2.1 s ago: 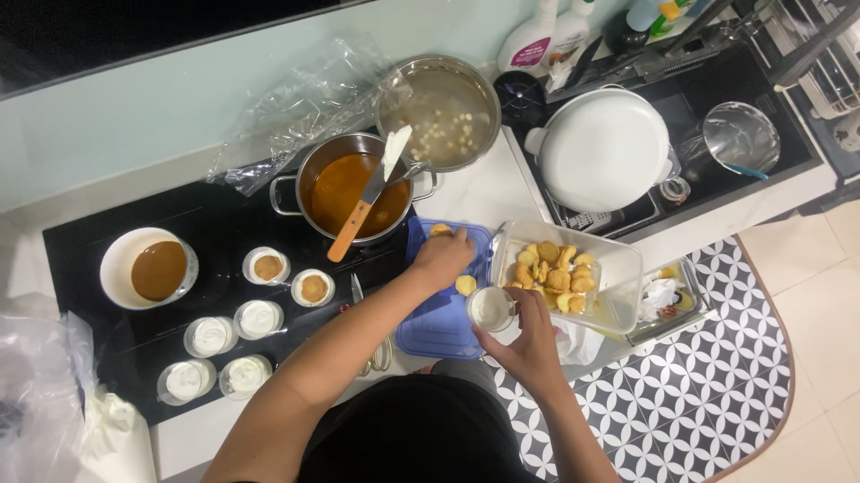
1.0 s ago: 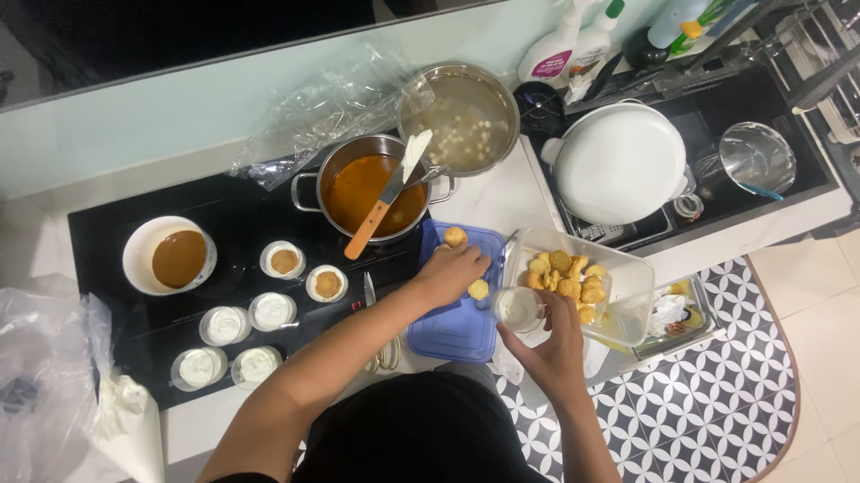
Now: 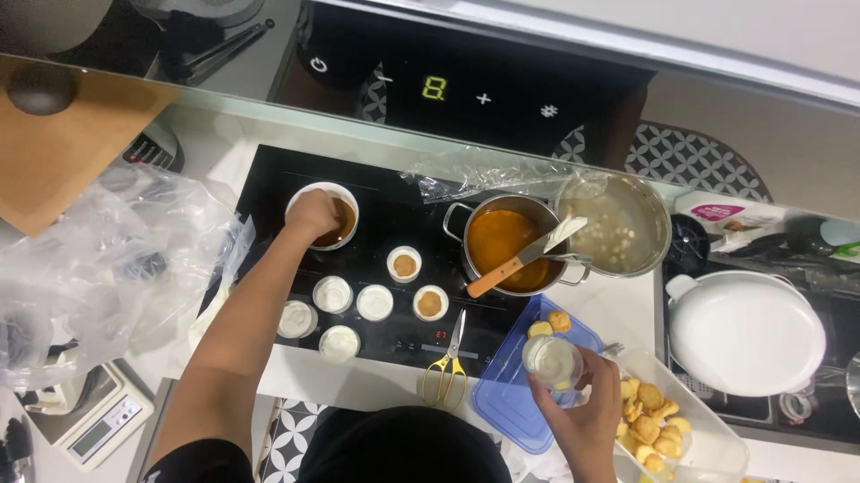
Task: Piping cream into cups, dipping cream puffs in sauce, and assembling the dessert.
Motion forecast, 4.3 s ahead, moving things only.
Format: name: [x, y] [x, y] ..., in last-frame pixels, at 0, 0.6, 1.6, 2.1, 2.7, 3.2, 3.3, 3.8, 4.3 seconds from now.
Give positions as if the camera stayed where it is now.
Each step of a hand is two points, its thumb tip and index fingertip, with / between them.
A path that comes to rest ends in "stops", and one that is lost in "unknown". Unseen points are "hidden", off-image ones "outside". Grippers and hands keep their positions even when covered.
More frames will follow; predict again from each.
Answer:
small cup of cream: [552, 361] [533, 354] [495, 350] [489, 352] [449, 327] [430, 318] [428, 322] [396, 334] [389, 328]
cream puff piece: [340, 208] [325, 209] hidden hidden [335, 219] [424, 316] [424, 321] [394, 336] [388, 329]
left hand: [333, 226]/[332, 216] [328, 211]/[326, 201] [318, 206]/[321, 199] [327, 203]/[323, 198] [338, 218]/[333, 214] [419, 314]/[418, 300] [421, 321]/[412, 307] [379, 345]/[389, 333] [291, 322]/[291, 318]
right hand: [531, 379]/[574, 350] [515, 375]/[554, 341] [479, 374]/[512, 334] [474, 375]/[506, 335] [436, 351]/[459, 305] [413, 347]/[438, 292] [410, 352]/[433, 295] [384, 362]/[395, 308] [368, 359]/[384, 307]

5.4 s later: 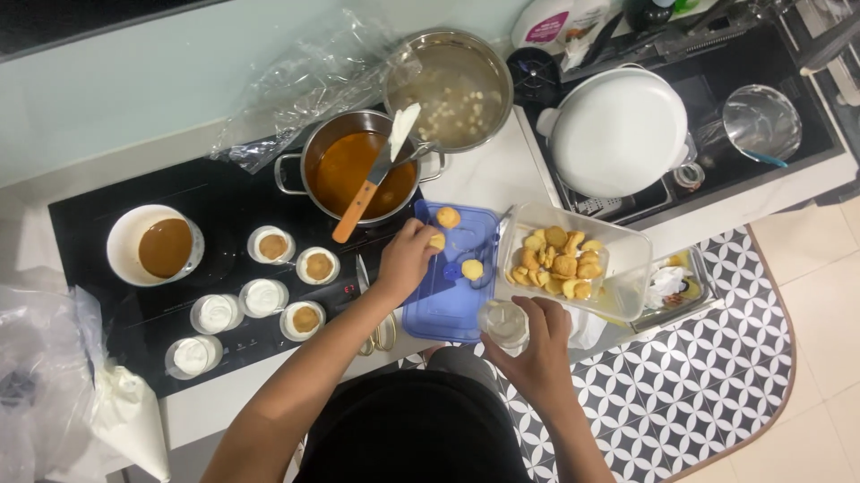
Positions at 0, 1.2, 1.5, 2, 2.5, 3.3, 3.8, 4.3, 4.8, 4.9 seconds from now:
small cup of cream: [504, 325] [454, 315] [430, 316] [391, 320] [385, 325] [254, 324] [238, 348] [220, 363] [226, 366] [234, 363]
cream puff piece: [435, 241] [236, 240] [188, 239] [166, 236] [133, 236] [193, 294] [204, 356] [205, 370] [223, 365] [232, 363]
left hand: [437, 251]/[435, 238] [190, 239]/[179, 229] [189, 238]/[187, 234] [169, 235]/[153, 235] [153, 237]/[146, 232] [184, 297]/[185, 279] [207, 374]/[203, 357] [198, 406]/[204, 380] [131, 387]/[120, 377] [117, 387]/[107, 377]
right hand: [485, 340]/[515, 297] [447, 335]/[470, 289] [425, 336]/[445, 288] [389, 340]/[403, 292] [384, 344]/[395, 295] [261, 354]/[252, 285] [242, 386]/[224, 310] [231, 405]/[201, 329] [234, 392]/[200, 339] [246, 387]/[210, 342]

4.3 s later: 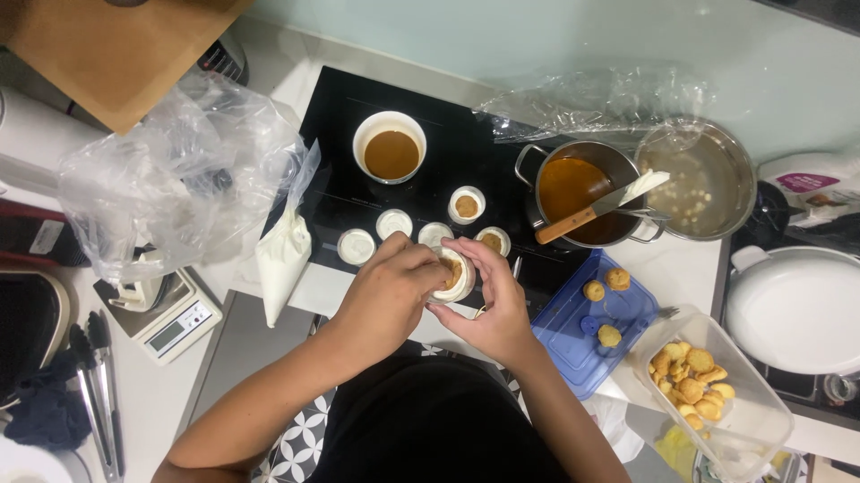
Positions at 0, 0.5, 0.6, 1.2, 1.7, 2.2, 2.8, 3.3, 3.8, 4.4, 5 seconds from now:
small cup of cream: [451, 275] [417, 276] [406, 276] stops
small cup of cream: [434, 235] [434, 235] [434, 235] [443, 234] [596, 363] [639, 390] [605, 356] [594, 351] [581, 344] [578, 343] [514, 278]
cream puff piece: [450, 274] [417, 274] [406, 274] stops
cream puff piece: [594, 290] [594, 290] [594, 290] [594, 290] [594, 290] [605, 297] [383, 161] [406, 157] [396, 152] [403, 156] [410, 160]
left hand: [420, 296]/[447, 281] [396, 249]/[397, 237] [380, 241]/[379, 230] [378, 242]/[378, 236] [601, 298]/[598, 295] [597, 297]/[599, 290] [386, 157]/[378, 141] [407, 161]/[407, 154] [403, 149]/[403, 148] [397, 126]/[396, 121] [406, 164]/[405, 161]
right hand: [429, 311]/[461, 241] [405, 299]/[415, 242] [398, 300]/[402, 248] [439, 254]/[449, 213] [571, 373]/[610, 339] [610, 399]/[658, 373] [584, 373]/[627, 339] [573, 366]/[619, 334] [561, 360]/[604, 325] [558, 360]/[598, 324] [494, 303]/[534, 250]

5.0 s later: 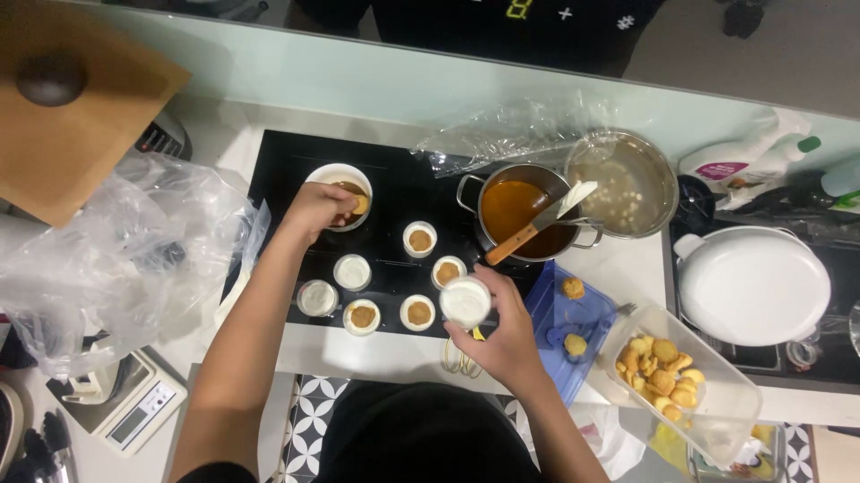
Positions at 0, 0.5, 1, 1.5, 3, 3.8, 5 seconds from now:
small cup of cream: [465, 301] [432, 287] [406, 286] [398, 273] [405, 273] stops
small cup of cream: [352, 272] [352, 272] [352, 272] [352, 272] [607, 413] [610, 387] [577, 368]
cream puff piece: [359, 204] [429, 290] [402, 289] [398, 273] [406, 274] stops
cream puff piece: [572, 287] [572, 287] [572, 287] [572, 287] hidden [561, 310] [394, 224]
left hand: [356, 209]/[354, 206] [424, 291]/[412, 284] [389, 286]/[393, 280] [316, 288]/[316, 284] [579, 290]/[584, 285] [561, 320]/[571, 304] [354, 214]/[349, 200]
right hand: [451, 328]/[477, 271] [415, 316]/[438, 255] [400, 318]/[405, 258] [396, 294]/[394, 251] [585, 422]/[624, 394] [589, 399]/[625, 370] [559, 389]/[596, 352]

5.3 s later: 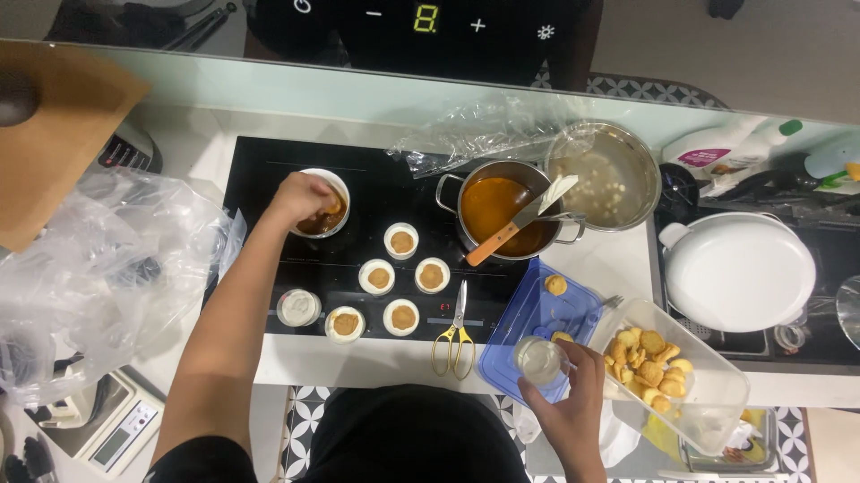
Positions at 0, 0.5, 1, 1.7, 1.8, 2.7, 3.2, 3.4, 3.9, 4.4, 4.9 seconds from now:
small cup of cream: [539, 360] [521, 357] [487, 342] [366, 273] [360, 276] [340, 263] [330, 264] stops
small cup of cream: [298, 307] [298, 307] [298, 307] [298, 307] [298, 307] [298, 307] [409, 338] [533, 362] [599, 392] [556, 358] [522, 356]
cream puff piece: [332, 205] [309, 190] [332, 221] [370, 272] [368, 276] hidden hidden [327, 263] stops
cream puff piece: [555, 284] [555, 284] [555, 284] [555, 284] [555, 284] [555, 284] [555, 284] [555, 284] [558, 279] [318, 190] [316, 193]
left hand: [331, 204]/[332, 198] [316, 192]/[313, 186] [303, 197]/[307, 194] [347, 275]/[334, 267] [342, 281]/[329, 274] [253, 273]/[253, 265] [419, 257]/[419, 248] [542, 297]/[536, 294] [558, 284]/[551, 277] [320, 190]/[311, 182] [329, 215]/[324, 208]
right hand: [524, 383]/[558, 344] [504, 380]/[539, 339] [470, 364]/[496, 316] [350, 302]/[353, 248] [341, 304]/[343, 250] [316, 321]/[308, 261] [407, 367]/[414, 307] [513, 383]/[544, 340] [573, 407]/[622, 374] [535, 380]/[576, 340] [504, 381]/[542, 339]

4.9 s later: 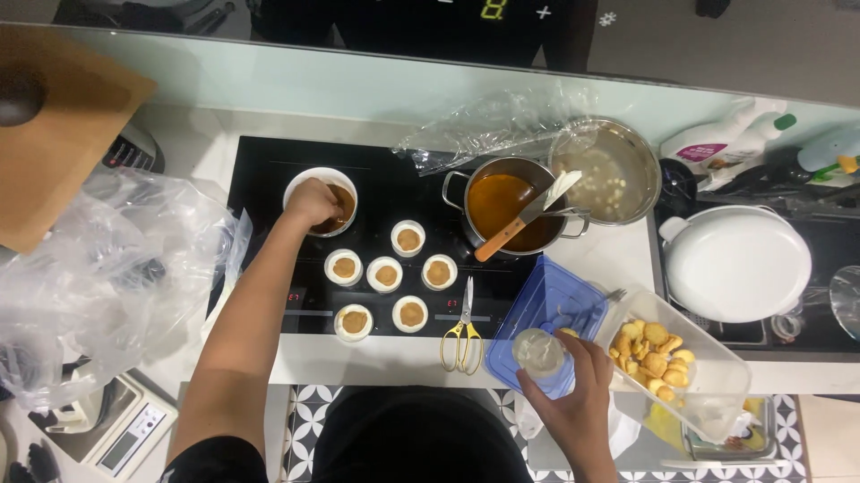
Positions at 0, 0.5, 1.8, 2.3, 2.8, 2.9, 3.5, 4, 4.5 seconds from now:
small cup of cream: [539, 352] [527, 347] [436, 293] [403, 308] [378, 321] [373, 324] [298, 335] [289, 318] [259, 306]
cream puff piece: [324, 192] [321, 195] [377, 236] [405, 307] [383, 320] [379, 320] [317, 323] [311, 306] [274, 302]
left hand: [335, 214]/[329, 207] [316, 194]/[325, 183] [368, 238]/[373, 229] [403, 312]/[393, 301] [365, 343]/[384, 318] [361, 347]/[381, 319] [232, 358]/[224, 337] outside outside
right hand: [521, 377]/[559, 335] [511, 370]/[548, 328] [427, 321]/[449, 266] [404, 335]/[414, 276] [382, 350]/[386, 286] [379, 351]/[383, 288] [328, 347]/[308, 293] [317, 335]/[302, 280] [287, 324]/[269, 286]

